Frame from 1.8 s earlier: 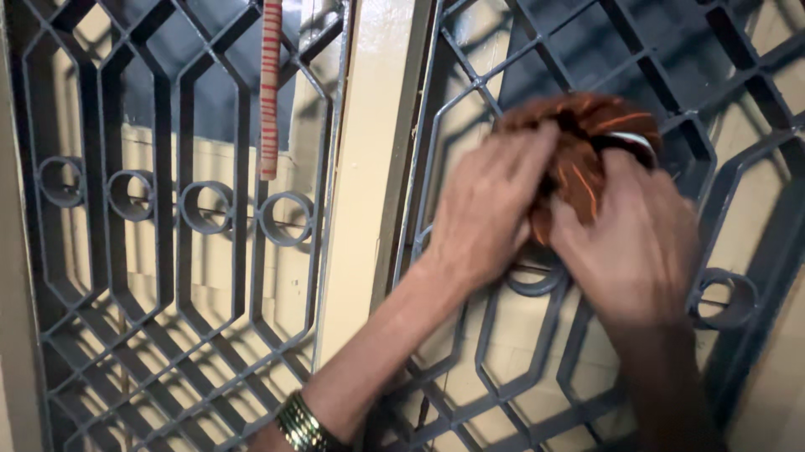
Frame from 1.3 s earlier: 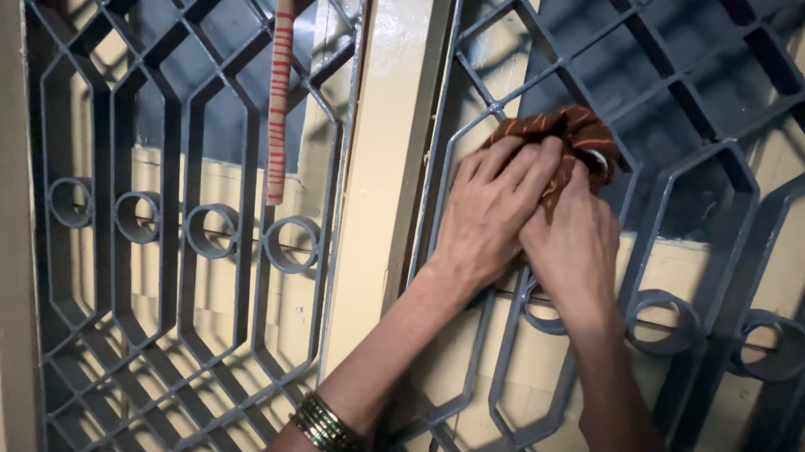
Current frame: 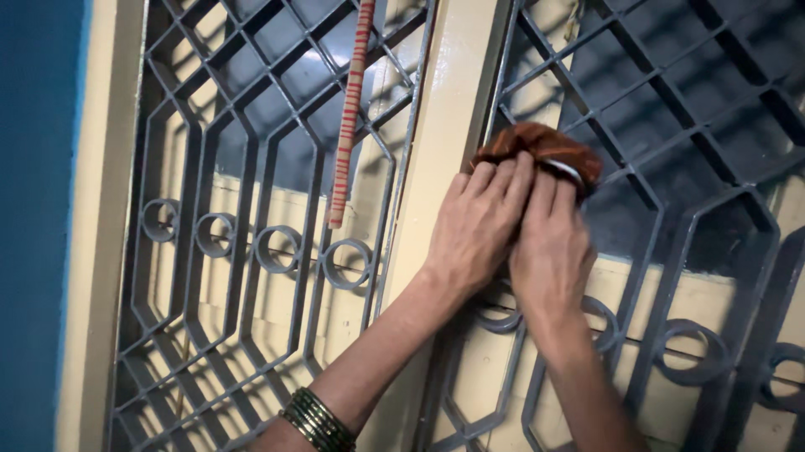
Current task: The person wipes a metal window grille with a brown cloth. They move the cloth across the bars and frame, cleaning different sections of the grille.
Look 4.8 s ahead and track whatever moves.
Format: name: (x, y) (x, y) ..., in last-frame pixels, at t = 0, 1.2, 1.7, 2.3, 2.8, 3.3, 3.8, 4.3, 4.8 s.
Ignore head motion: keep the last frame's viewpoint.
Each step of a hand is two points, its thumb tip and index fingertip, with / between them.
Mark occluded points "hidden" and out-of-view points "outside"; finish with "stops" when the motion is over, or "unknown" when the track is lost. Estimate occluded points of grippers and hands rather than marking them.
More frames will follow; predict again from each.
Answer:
brown striped cloth: (538, 151) (496, 122) (521, 30) (513, 33) outside outside (550, 7) (624, 3) (625, 13)
left hand: (516, 210)/(524, 150) (483, 231)/(481, 145) (492, 137)/(505, 45) (509, 125)/(513, 37) (528, 74)/outside (516, 92)/outside (523, 88)/outside (558, 110)/outside (555, 110)/(592, 6)
right hand: (529, 215)/(538, 173) (494, 165)/(487, 140) (499, 86)/(509, 43) (509, 74)/(512, 43) (538, 29)/outside (524, 34)/(532, 3) (534, 66)/(529, 32) (600, 47)/(640, 22) (627, 62)/(632, 41)

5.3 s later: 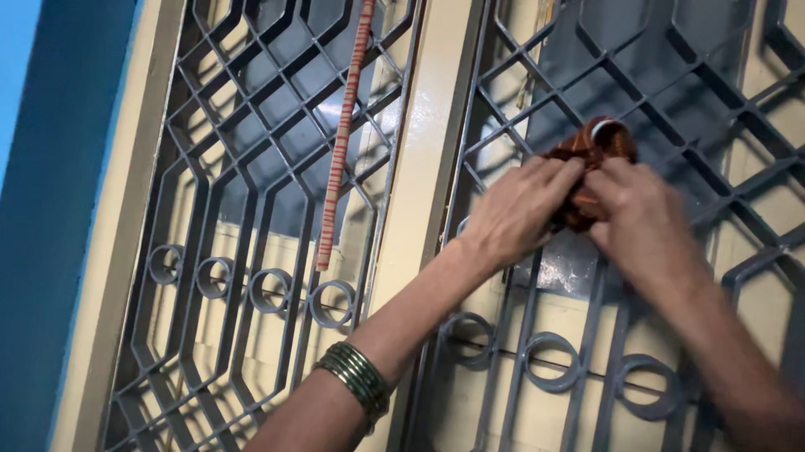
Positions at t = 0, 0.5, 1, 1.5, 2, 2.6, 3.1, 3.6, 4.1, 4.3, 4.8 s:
brown striped cloth: (591, 161) (724, 37) (609, 82) (685, 1) (607, 18) outside (570, 13) outside outside outside outside
left hand: (560, 223)/(579, 157) (621, 94)/(608, 40) (558, 107)/(557, 44) (555, 65)/outside (548, 70)/outside (527, 45)/outside (555, 73)/(532, 7) (564, 69)/(546, 7) (600, 56)/outside (669, 40)/outside (659, 52)/outside
right hand: (599, 223)/(587, 177) (689, 34)/outside (613, 151)/(586, 98) (634, 59)/(638, 5) (597, 84)/(580, 39) (500, 11)/outside (541, 83)/(536, 57) (566, 15)/outside (649, 23)/outside outside outside

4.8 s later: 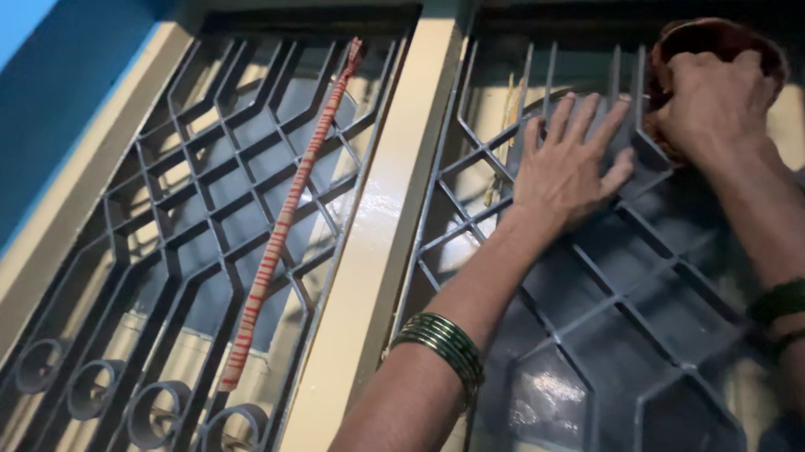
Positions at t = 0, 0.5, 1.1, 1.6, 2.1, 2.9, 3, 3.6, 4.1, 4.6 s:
brown striped cloth: (707, 53) (722, 107) (724, 66) (715, 73) (730, 127) outside (797, 72) (777, 75) outside (672, 115)
left hand: (630, 160)/(626, 98) (615, 171)/(618, 110) (616, 170)/(618, 108) (625, 168)/(621, 104) (626, 168)/(619, 108) (627, 171)/(621, 111) (625, 172)/(619, 112) (622, 173)/(617, 113) (623, 178)/(618, 117) (620, 171)/(612, 109)
right hand: (664, 115)/(685, 81) (712, 152)/(731, 118) (712, 69)/(758, 39) (689, 66)/(713, 43) (708, 122)/(725, 100) (774, 111)/(782, 94) (775, 109)/(784, 93) (763, 81)/(769, 71) outside (694, 123)/(682, 93)

